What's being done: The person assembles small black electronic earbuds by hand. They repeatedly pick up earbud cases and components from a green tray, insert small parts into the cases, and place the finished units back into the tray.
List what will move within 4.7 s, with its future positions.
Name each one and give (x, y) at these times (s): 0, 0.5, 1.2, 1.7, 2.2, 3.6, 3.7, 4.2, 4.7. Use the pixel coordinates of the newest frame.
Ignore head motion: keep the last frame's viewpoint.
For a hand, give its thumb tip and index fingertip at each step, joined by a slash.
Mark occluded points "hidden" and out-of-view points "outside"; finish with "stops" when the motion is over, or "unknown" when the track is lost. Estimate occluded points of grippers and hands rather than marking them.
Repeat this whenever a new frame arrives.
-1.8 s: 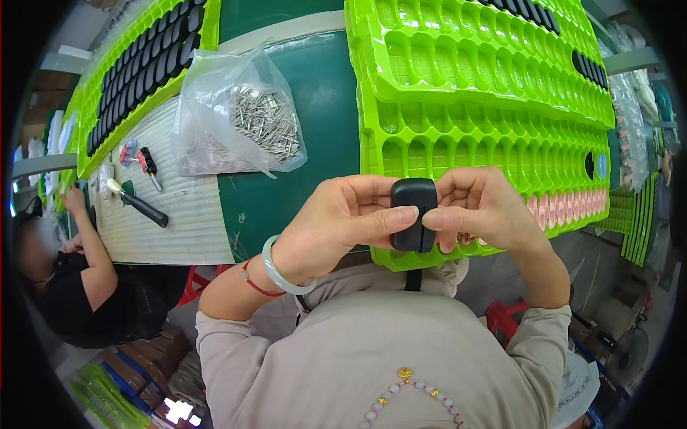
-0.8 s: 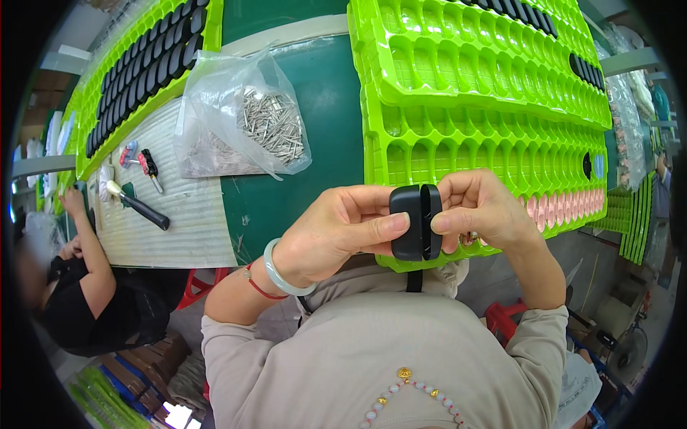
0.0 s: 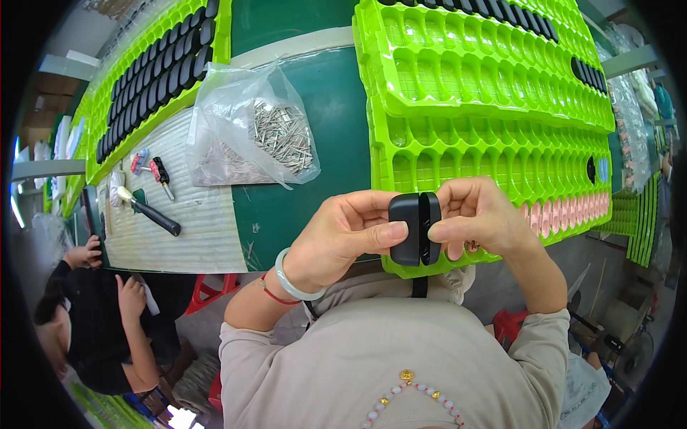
black earbud case with lid: (414, 228) (408, 209) outside outside stops
black earbud case lid: (591, 169) (591, 169) (591, 169) (591, 169) hidden (599, 177) (604, 179) (487, 255) (376, 265)
small metal hinge pin: hidden hidden hidden hidden (280, 130) (556, 254) (557, 254) (515, 255) (407, 265)
left hand: (403, 226)/(415, 205) (380, 204)/(406, 188) (287, 153)/(280, 139) (286, 147)/(280, 142) (275, 137)/(275, 132) (588, 165)/(590, 165) (593, 165)/(595, 164) (480, 249)/(480, 244) (370, 280)/(385, 253)
right hand: (434, 232)/(433, 223) (440, 204)/(426, 186) (320, 2)/outside outside (279, 8)/outside (556, 259)/(554, 256) (557, 259)/(555, 255) (520, 265)/(519, 262) (417, 273)/(423, 266)

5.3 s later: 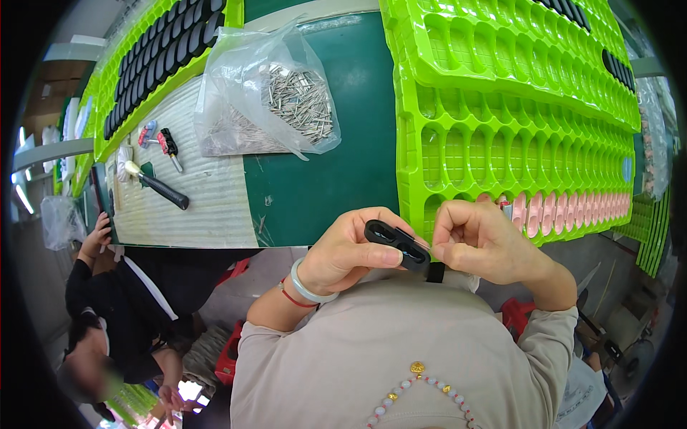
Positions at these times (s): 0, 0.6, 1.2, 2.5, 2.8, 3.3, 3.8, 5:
black earbud case lid: (397, 245) (402, 245) (413, 233) (415, 234) (453, 207) (578, 160) (602, 199) (468, 215)
black earbud case body: (608, 61) (608, 61) (608, 61) (608, 61) (608, 61) (608, 61) (593, 63) (428, 207)
left hand: (393, 258)/(404, 232) (409, 271)/(407, 235) (410, 240)/(425, 204) (414, 256)/(413, 210) (451, 228)/(439, 182) (588, 40)/(578, 21) (593, 61)/(586, 54) (415, 219)/(432, 176)
right hand: (437, 255)/(442, 251) (437, 255)/(442, 245) (439, 252)/(428, 219) (453, 251)/(450, 216) (452, 229)/(463, 184) (580, 168)/(570, 149) (592, 204)/(587, 180) (468, 227)/(459, 197)

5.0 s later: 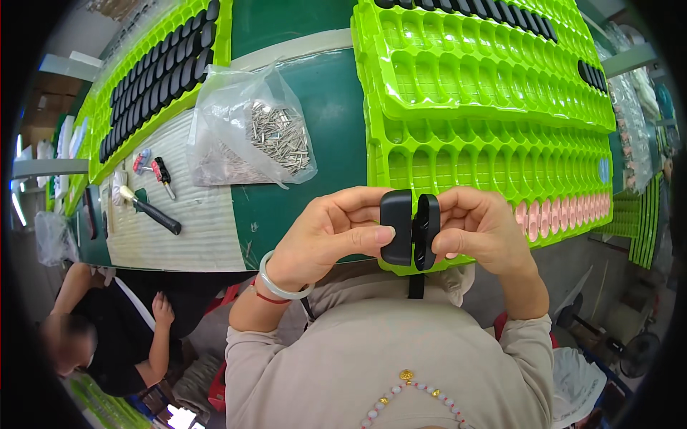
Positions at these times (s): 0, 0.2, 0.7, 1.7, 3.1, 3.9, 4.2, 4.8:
black earbud case lid: (427, 231) (426, 229) (427, 229) (407, 238) (431, 216) (407, 125) (338, 24) outside
black earbud case body: (396, 227) (405, 229) (406, 229) (398, 210) (412, 215) (388, 145) (328, 44) outside
left hand: (383, 238)/(399, 199) (403, 242)/(408, 203) (413, 252)/(412, 217) (391, 223)/(394, 201) (414, 217)/(415, 202) (384, 151)/(384, 125) (292, 149)/(276, 119) (296, 146)/(290, 144)
right hand: (432, 242)/(423, 216) (428, 243)/(423, 216) (426, 243)/(427, 218) (420, 236)/(417, 215) (430, 221)/(436, 210) (430, 178)/(430, 158) (369, 47)/(371, 38) outside

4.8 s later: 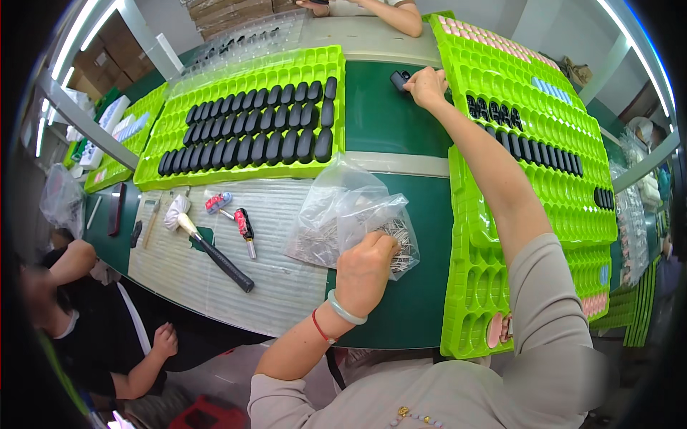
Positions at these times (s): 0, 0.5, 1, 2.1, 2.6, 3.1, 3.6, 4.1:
black earbud case lid: (406, 78) (408, 83) (418, 88) (418, 88) (418, 88) (418, 88) hidden hidden
black earbud case body: (398, 83) (400, 83) (412, 86) (412, 86) (412, 86) (412, 86) hidden hidden
black earbud case body: (598, 197) (598, 197) (598, 197) (596, 197) (589, 183) (580, 167) stops
small metal hinge pin: hidden (395, 231) (421, 234) hidden hidden hidden hidden hidden
left hand: (396, 250)/(393, 247) (391, 240)/(391, 234) (405, 232)/(414, 229) (591, 184)/(587, 173) (587, 170)/(581, 163) (493, 101)/(485, 90) (504, 119)/(506, 119) (512, 113)/(513, 111)
right hand: (406, 89)/(411, 89) (410, 88)/(416, 84) (440, 250)/(426, 248) (570, 334)/(568, 332) (572, 335)/(568, 335) (580, 332)/(574, 334) (579, 337)/(574, 338) (574, 337)/(569, 339)

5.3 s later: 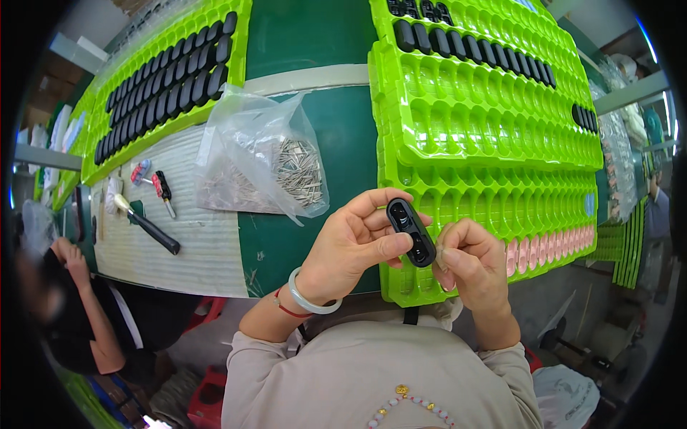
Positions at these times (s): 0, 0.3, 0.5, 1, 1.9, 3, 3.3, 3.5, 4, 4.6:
black earbud case lid: (411, 232) (395, 220) (404, 227) (412, 231) (408, 235) (411, 234) (413, 243) (415, 237) (414, 241) (414, 230)
small metal hinge pin: (439, 248) (449, 234) (455, 224) (424, 241) (424, 244) (421, 241) (421, 246) hidden hidden hidden
left hand: (408, 237)/(407, 196) (401, 220)/(403, 195) (406, 235)/(416, 212) (388, 219)/(413, 224) (395, 231)/(407, 224) (405, 244)/(409, 227) (406, 251)/(412, 235) (402, 239)/(412, 215) (411, 252)/(420, 211) (411, 249)/(405, 205)
right hand: (450, 252)/(446, 253) (440, 258)/(434, 251) (464, 232)/(452, 235) (437, 250)/(435, 250) (436, 251)/(435, 254) (434, 250)/(434, 242) (429, 255)/(430, 252) (442, 256)/(433, 240) (439, 247)/(428, 237) (429, 256)/(432, 220)

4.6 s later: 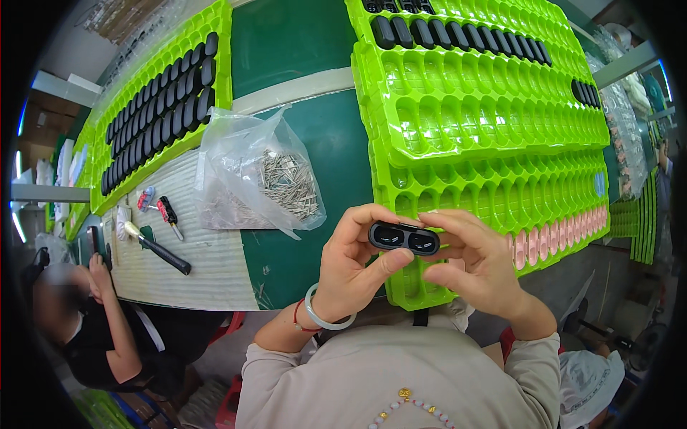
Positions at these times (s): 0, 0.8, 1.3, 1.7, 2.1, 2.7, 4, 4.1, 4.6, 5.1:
black earbud case body: (545, 53) (545, 53) (545, 53) (545, 53) (545, 53) (545, 53) (426, 267) (412, 268) (392, 256) (391, 251)
black earbud case lid: (404, 238) (417, 250) (416, 252) (418, 251) (420, 244) (548, 208) (454, 262) (437, 261) (419, 251) (418, 248)
left hand: (407, 255)/(397, 211) (393, 246)/(406, 236) (390, 247)/(401, 238) (393, 245)/(403, 236) (397, 244)/(407, 232) (562, 99)/(541, 84) (421, 264)/(424, 244) (406, 266)/(410, 246) (399, 254)/(406, 231) (393, 242)/(403, 230)
right hand: (426, 260)/(426, 223) (432, 266)/(430, 234) (433, 265)/(430, 233) (432, 265)/(431, 234) (433, 258)/(431, 221) (555, 216)/(546, 197) (459, 273)/(452, 252) (442, 276)/(435, 251) (417, 263)/(418, 244) (422, 257)/(418, 242)

